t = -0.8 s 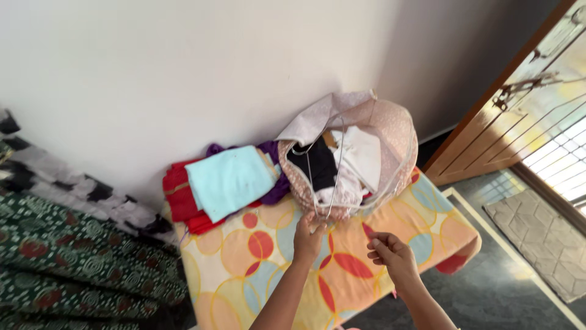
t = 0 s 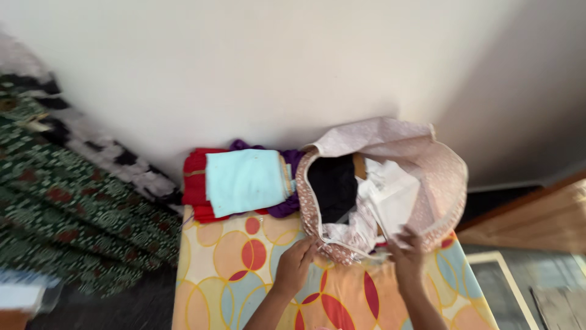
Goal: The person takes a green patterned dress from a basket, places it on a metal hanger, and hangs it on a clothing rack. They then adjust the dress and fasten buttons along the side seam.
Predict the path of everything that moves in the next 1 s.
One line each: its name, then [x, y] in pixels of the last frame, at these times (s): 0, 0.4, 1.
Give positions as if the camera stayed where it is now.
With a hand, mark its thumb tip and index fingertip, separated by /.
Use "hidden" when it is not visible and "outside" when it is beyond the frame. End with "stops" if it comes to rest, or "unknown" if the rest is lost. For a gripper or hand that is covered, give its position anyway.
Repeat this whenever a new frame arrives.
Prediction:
metal wire hanger: [355, 244] [364, 244] [278, 245]
left hand: [314, 247]/[316, 241] [296, 290]/[298, 288] [209, 293]/[204, 291]
right hand: [389, 242]/[403, 227] [396, 215]/[424, 205] [336, 206]/[338, 202]

